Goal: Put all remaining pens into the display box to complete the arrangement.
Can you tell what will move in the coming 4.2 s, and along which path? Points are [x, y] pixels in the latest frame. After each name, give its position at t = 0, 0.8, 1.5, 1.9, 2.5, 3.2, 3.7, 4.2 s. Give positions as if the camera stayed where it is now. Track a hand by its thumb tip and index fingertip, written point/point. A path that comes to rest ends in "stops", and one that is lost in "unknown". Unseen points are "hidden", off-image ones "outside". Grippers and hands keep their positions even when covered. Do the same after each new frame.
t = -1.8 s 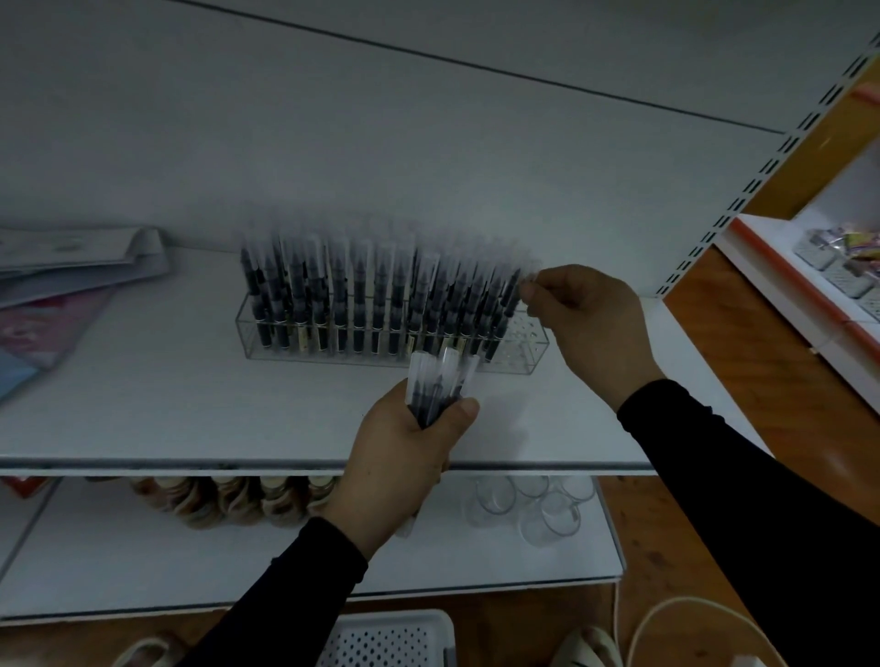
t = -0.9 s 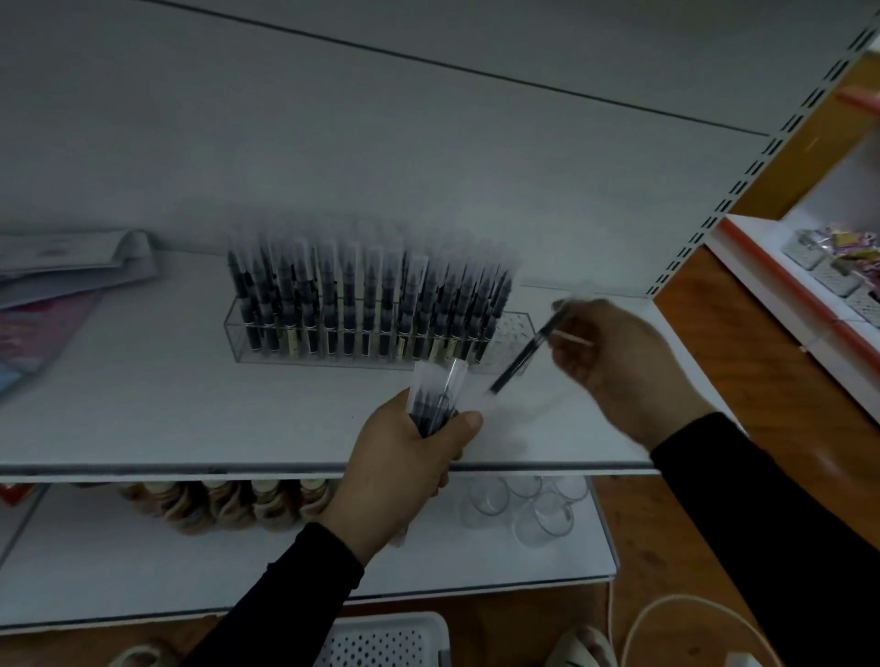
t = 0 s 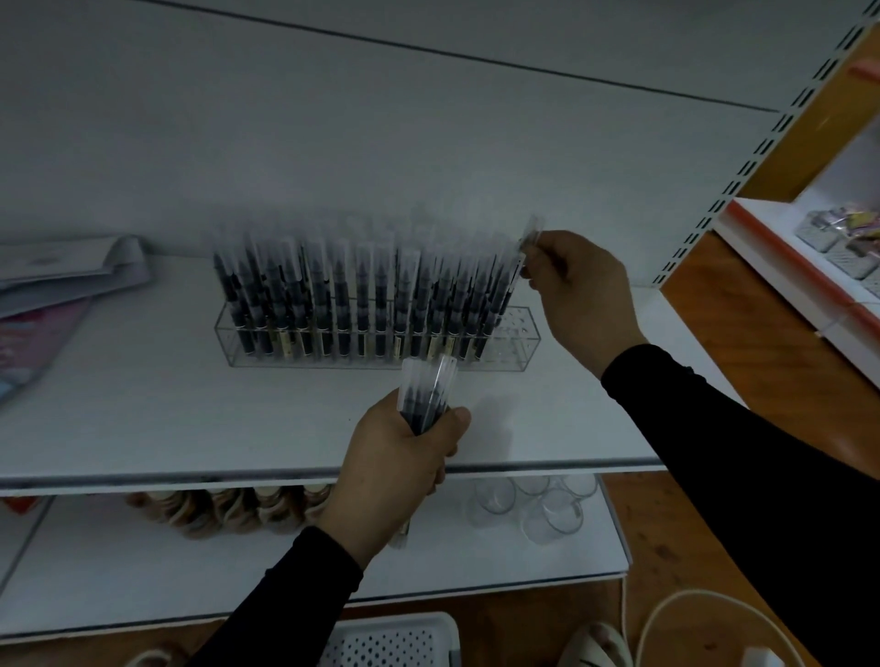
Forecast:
black pen with clear cap: hidden hidden [477, 385] [544, 307] [550, 250] [523, 290] stops
black pen with clear cap: hidden hidden hidden hidden hidden hidden [447, 406] [547, 282]
left hand: [459, 405]/[448, 432] [462, 407]/[443, 438] [478, 412]/[464, 443] [475, 408]/[463, 440] [472, 405]/[457, 440] [471, 405]/[456, 438] [475, 401]/[465, 427] [462, 393]/[449, 441]
right hand: [534, 245]/[529, 264] [526, 308]/[516, 307] [498, 342]/[488, 353] [577, 269]/[566, 277] [572, 216]/[563, 221] [537, 267]/[533, 271] [447, 382]/[456, 412] [585, 233]/[572, 245]

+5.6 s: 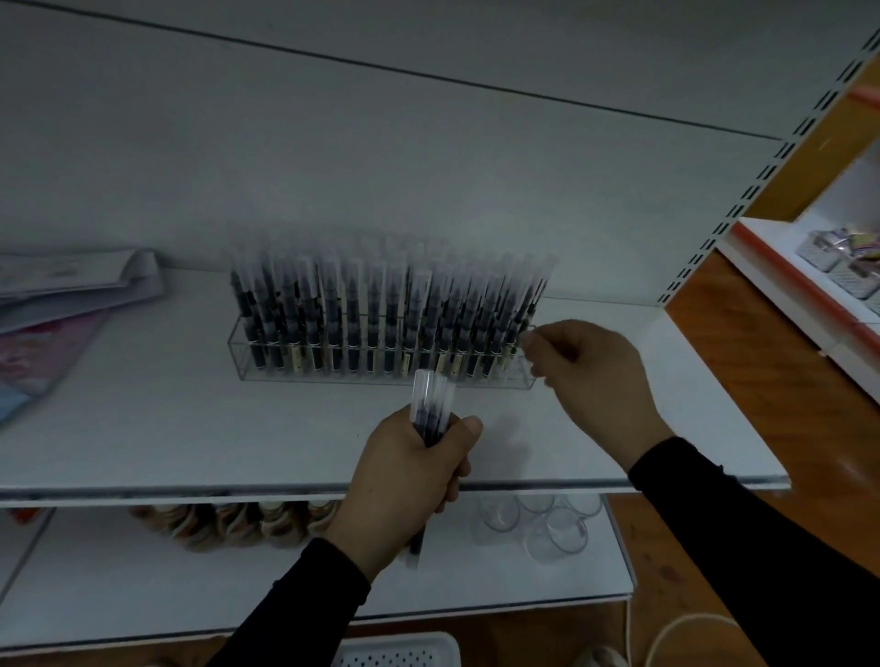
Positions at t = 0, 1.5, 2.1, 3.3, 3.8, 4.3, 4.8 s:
black pen with clear cap: hidden hidden hidden [557, 294] [538, 309] hidden hidden
black pen with clear cap: hidden hidden hidden [434, 444] [438, 443] [440, 442] [466, 460]
left hand: [474, 416]/[462, 455] [462, 434]/[449, 436] [457, 421]/[479, 415] [445, 433]/[463, 418] [452, 426]/[470, 418] [454, 426]/[473, 419] [484, 440]/[511, 450]
right hand: [524, 333]/[523, 349] [573, 275]/[566, 279] [545, 315]/[552, 340] [591, 264]/[582, 261] [558, 282]/[554, 278] [541, 311]/[539, 325] [473, 413]/[452, 413]

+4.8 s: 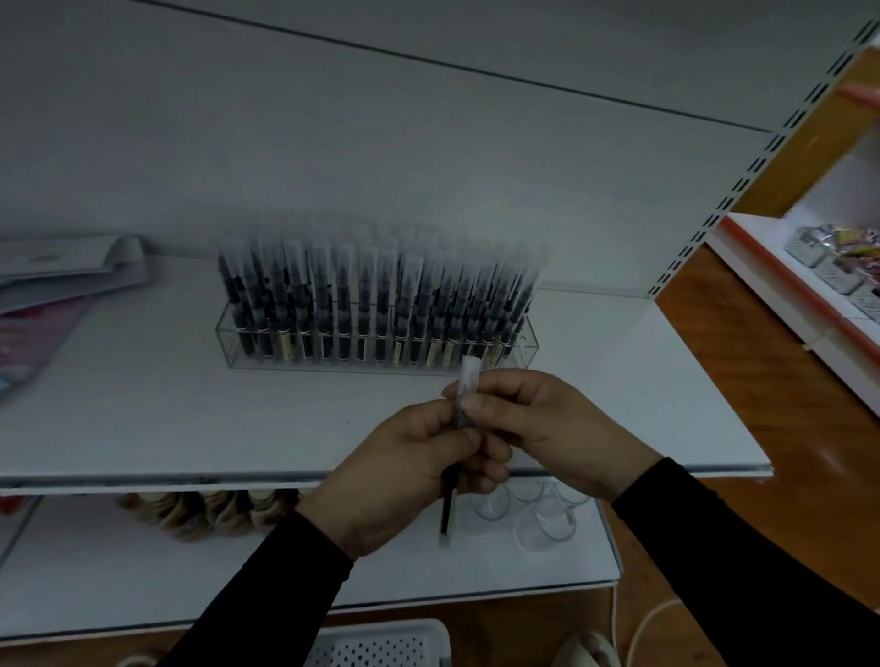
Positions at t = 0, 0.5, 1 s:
black pen with clear cap: [457, 447] [588, 284] [564, 278]
left hand: [474, 428]/[501, 437] [426, 437]/[390, 404] [426, 446]/[391, 414]
right hand: [463, 400]/[442, 401] [615, 250]/[604, 247] [582, 252]/[580, 242]

